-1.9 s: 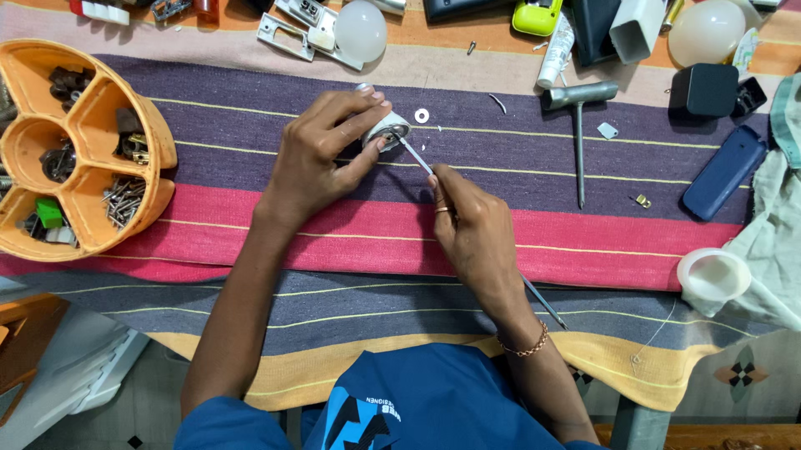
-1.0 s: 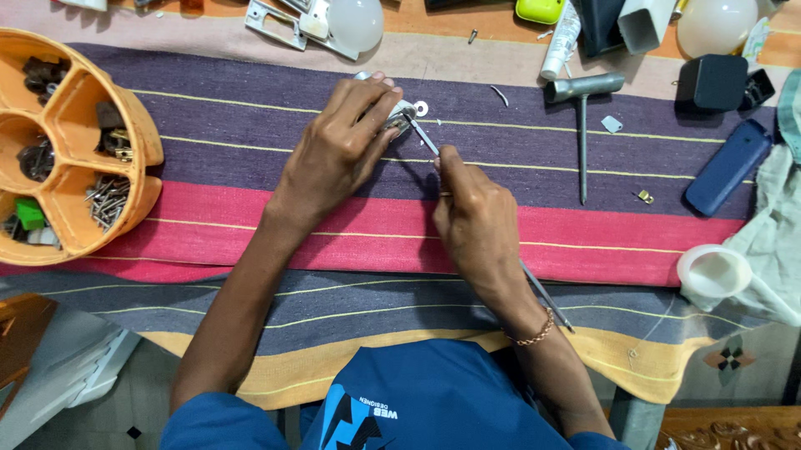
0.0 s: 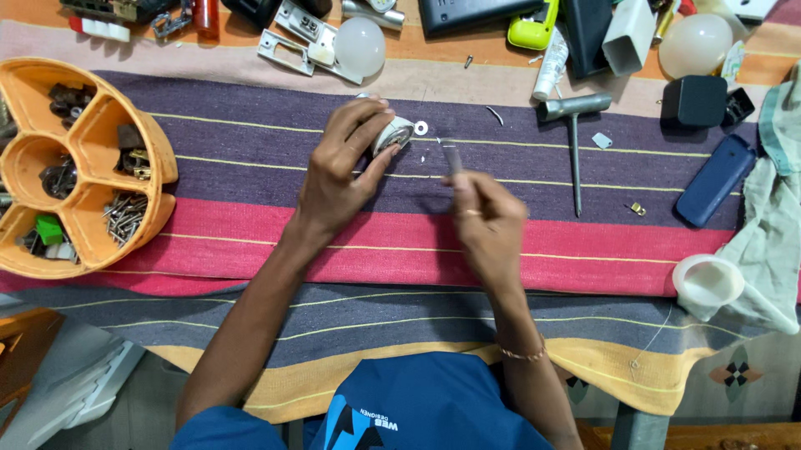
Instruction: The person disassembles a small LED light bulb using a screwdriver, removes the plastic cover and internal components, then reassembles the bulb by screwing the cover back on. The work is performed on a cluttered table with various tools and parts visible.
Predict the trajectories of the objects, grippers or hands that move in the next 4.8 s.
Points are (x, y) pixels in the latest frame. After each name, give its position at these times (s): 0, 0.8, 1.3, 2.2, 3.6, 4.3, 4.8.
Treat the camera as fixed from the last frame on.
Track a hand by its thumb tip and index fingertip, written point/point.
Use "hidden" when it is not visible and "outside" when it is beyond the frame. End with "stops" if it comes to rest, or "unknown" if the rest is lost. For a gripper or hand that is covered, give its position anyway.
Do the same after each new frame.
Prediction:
white LED bulb body: (389, 131) (385, 132) (410, 119) (407, 120) (397, 127) (390, 127) (386, 127)
long metal screwdriver: (456, 167) (460, 220) (469, 214) (465, 215) (454, 211) stops
left hand: (395, 155)/(393, 117) (388, 70)/(348, 15) (429, 62)/(423, 101) (406, 76)/(395, 111) (377, 77)/(379, 105) (374, 68)/(379, 96) (375, 67)/(382, 95)
right hand: (460, 182)/(446, 182) (481, 262)/(477, 242) (483, 253)/(479, 237) (484, 256)/(479, 235) (467, 241)/(452, 240) (471, 250)/(463, 237) (467, 249)/(467, 231)

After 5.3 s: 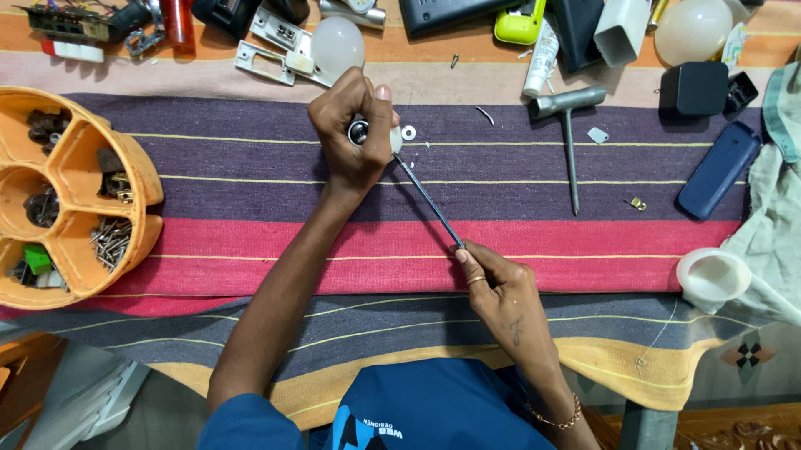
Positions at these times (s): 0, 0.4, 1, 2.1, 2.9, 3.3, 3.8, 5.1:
white LED bulb body: (370, 134) (381, 140) (384, 153) (391, 152) (378, 144) (375, 144) (368, 174) (384, 169)
long metal screwdriver: (446, 224) (452, 223) (462, 227) (469, 217) (472, 192) (613, 195) hidden hidden
left hand: (380, 89)/(376, 125) (373, 88)/(384, 124) (405, 115)/(390, 144) (396, 103)/(398, 140) (399, 106)/(386, 140) (394, 108)/(378, 143) (372, 98)/(374, 123) (391, 92)/(397, 155)
right hand: (461, 259)/(459, 245) (470, 254)/(459, 248) (482, 254)/(476, 247) (488, 246)/(488, 237) (513, 230)/(521, 226) (467, 202)/(480, 203) (368, 115)/(378, 117) (415, 157)/(425, 137)

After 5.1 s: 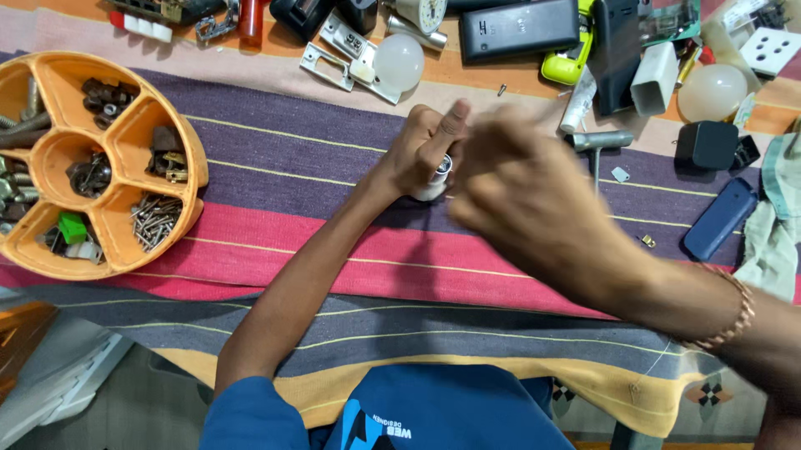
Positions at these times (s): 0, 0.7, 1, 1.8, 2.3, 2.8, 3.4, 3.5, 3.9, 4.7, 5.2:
white LED bulb body: (436, 179) (406, 159) (401, 169) (414, 169) (419, 169) (439, 180) (416, 183) (419, 183) (410, 179) (417, 182) (416, 186)
long metal screwdriver: hidden (484, 245) (455, 237) (454, 238) (458, 248) (474, 248) (459, 248) (459, 246) (467, 246) (479, 258) (469, 256)
left hand: (460, 111)/(446, 168) (410, 170)/(413, 128) (410, 175)/(409, 137) (439, 183)/(384, 114) (433, 196)/(427, 171) (443, 214)/(434, 146) (448, 208)/(439, 166) (448, 205)/(434, 154) (433, 198)/(421, 162) (442, 190)/(418, 162) (446, 189)/(417, 168)
right hand: (496, 172)/(508, 156) (502, 276)/(494, 273) (467, 267)/(467, 253) (464, 266)/(466, 251) (471, 278)/(472, 265) (485, 282)/(485, 267) (470, 276)/(471, 262) (471, 276)/(474, 262) (474, 276)/(476, 261) (492, 291)/(485, 279) (480, 286)/(472, 274)

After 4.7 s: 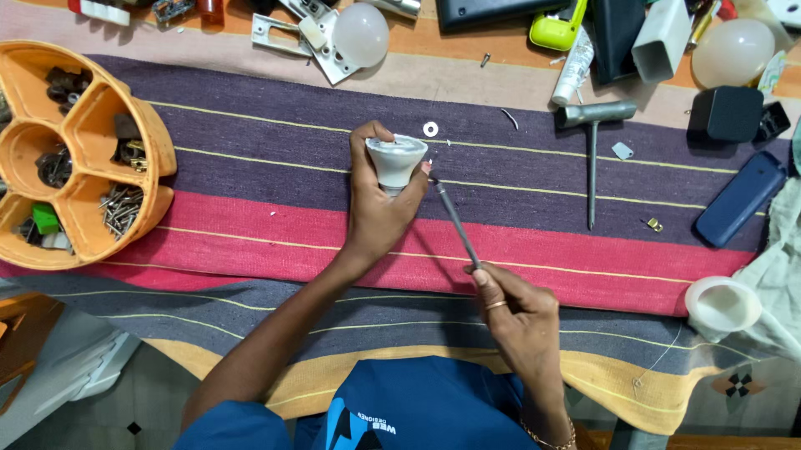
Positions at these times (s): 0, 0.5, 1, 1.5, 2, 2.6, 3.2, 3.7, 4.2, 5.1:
white LED bulb body: (394, 161) (392, 165) (391, 164) (466, 217) (412, 185) (412, 181) (423, 189) (425, 187) (424, 189) (430, 206)
long metal screwdriver: (466, 243) (455, 240) (449, 242) (510, 231) (487, 260) (494, 254) (509, 255) (509, 259) (511, 258) (541, 271)
left hand: (423, 170)/(393, 139) (426, 168)/(391, 145) (426, 166)/(392, 144) (485, 232)/(469, 189) (439, 209)/(431, 173) (434, 194)/(421, 158) (443, 205)/(434, 166) (446, 201)/(432, 163) (445, 202)/(431, 163) (435, 227)/(448, 183)
right hand: (479, 277)/(472, 264) (466, 272)/(460, 259) (463, 275)/(460, 261) (523, 274)/(529, 257) (500, 289)/(504, 277) (505, 281)/(511, 269) (523, 281)/(528, 272) (522, 287)/(529, 278) (526, 287)/(530, 278) (564, 294)/(564, 283)

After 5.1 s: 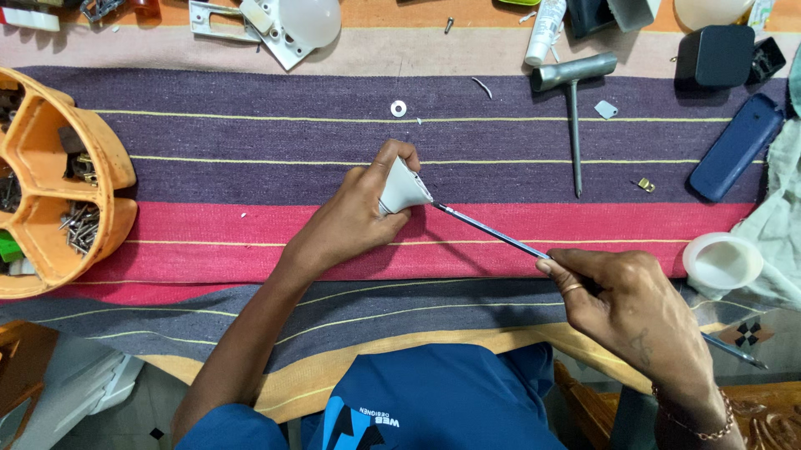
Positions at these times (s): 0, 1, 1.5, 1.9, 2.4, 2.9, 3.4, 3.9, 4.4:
white LED bulb body: (402, 189) (403, 177) (395, 170) (394, 160) (362, 125) (324, 98) (358, 125) stops
long metal screwdriver: (526, 249) (508, 243) (489, 232) (496, 201) (533, 129) (540, 124) stops
T-shaped socket wrench: (573, 103) (573, 103) (573, 103) (573, 103) (573, 103) (596, 92) (600, 105) stops
left hand: (409, 211)/(418, 162) (404, 203)/(409, 157) (400, 194)/(400, 146) (408, 185)/(371, 127) (386, 155)/(352, 108) (351, 117)/(296, 46) (375, 155)/(348, 88) (372, 148)/(343, 84) (380, 140)/(333, 92)
right hand: (551, 273)/(552, 259) (525, 270)/(524, 259) (514, 261)/(506, 263) (517, 233)/(507, 233) (518, 142)/(512, 111) (540, 133)/(550, 116) (410, 130)/(395, 94) (411, 114)/(380, 94) (406, 107)/(399, 95)

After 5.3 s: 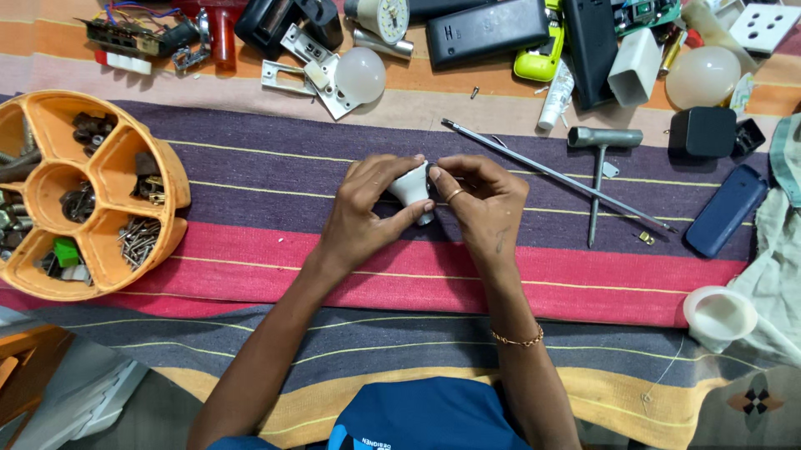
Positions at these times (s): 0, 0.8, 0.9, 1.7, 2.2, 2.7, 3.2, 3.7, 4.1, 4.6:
right hand: (438, 173)/(440, 163) (435, 172)/(437, 165) (435, 171)/(436, 165) (432, 156)/(427, 147) (437, 171)/(424, 161) (439, 184)/(436, 168) (441, 176)/(441, 166) (434, 166)/(434, 161) (434, 159)/(430, 151) (426, 169)/(424, 151)

